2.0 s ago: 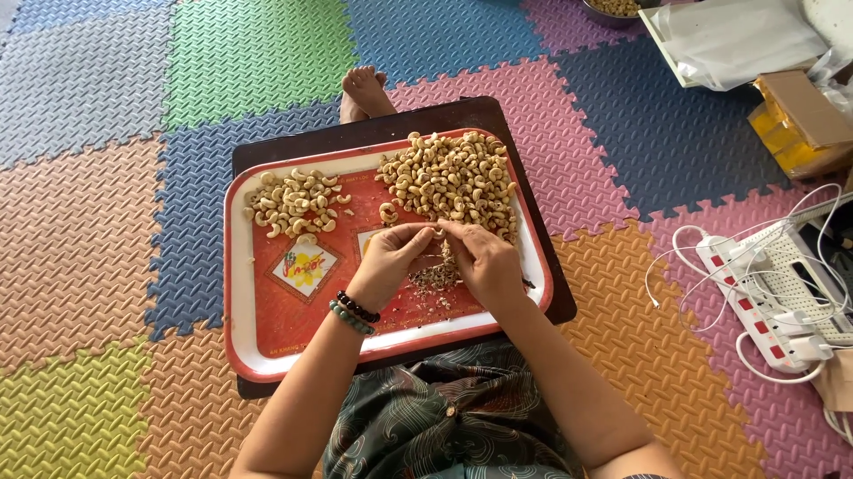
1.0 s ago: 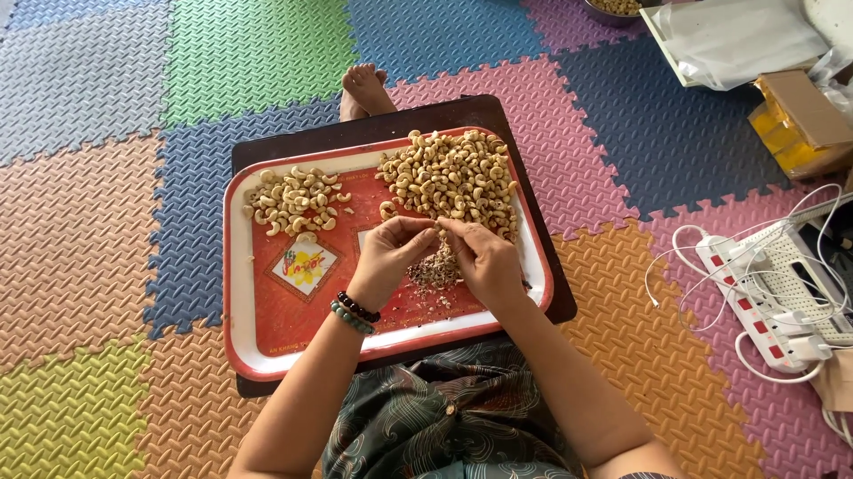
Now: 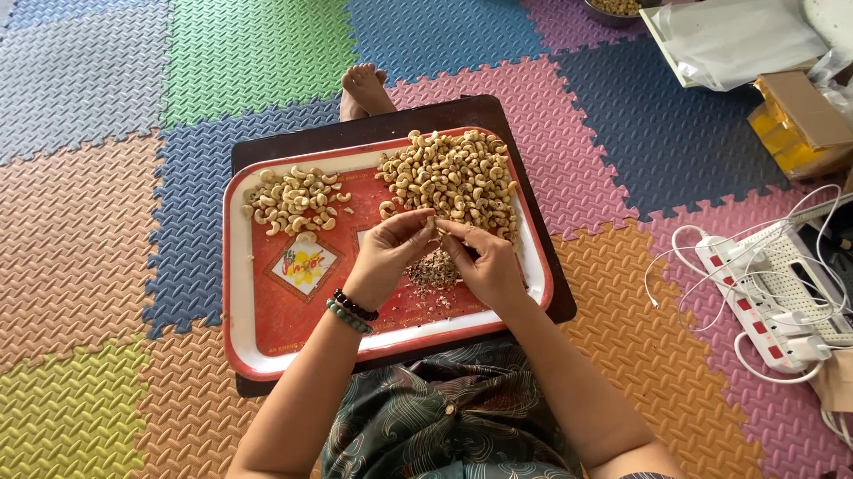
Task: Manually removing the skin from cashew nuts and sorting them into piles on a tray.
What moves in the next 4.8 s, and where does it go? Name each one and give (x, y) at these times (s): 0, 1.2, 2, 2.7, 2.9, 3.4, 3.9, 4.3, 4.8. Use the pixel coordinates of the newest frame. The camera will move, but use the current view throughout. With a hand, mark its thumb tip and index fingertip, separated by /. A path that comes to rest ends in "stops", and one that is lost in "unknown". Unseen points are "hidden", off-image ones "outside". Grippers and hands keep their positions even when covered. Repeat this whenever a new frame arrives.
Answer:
left hand: (426, 232)/(427, 212) (426, 235)/(428, 217) (424, 234)/(430, 217) (424, 229)/(429, 214) (425, 230)/(425, 214) (427, 232)/(427, 215) (430, 235)/(428, 218) (429, 235)/(431, 220) (378, 205)/(385, 197)
right hand: (441, 240)/(435, 226) (443, 237)/(438, 227) (445, 234)/(439, 219) (447, 236)/(443, 224) (448, 239)/(439, 224) (446, 238)/(439, 222) (447, 236)/(442, 228) (450, 232)/(442, 223) (461, 230)/(453, 219)

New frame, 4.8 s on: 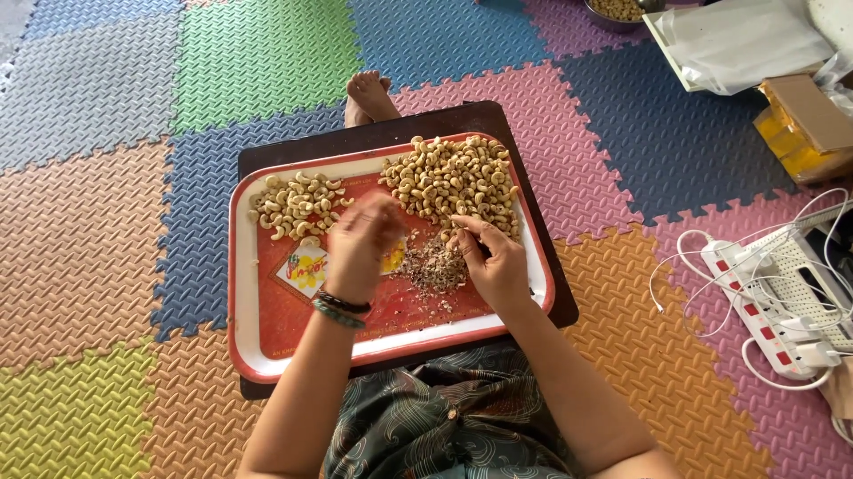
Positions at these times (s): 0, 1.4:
left hand: (381, 207)/(388, 199) (430, 242)/(434, 218)
right hand: (463, 232)/(455, 221) (448, 248)/(443, 220)

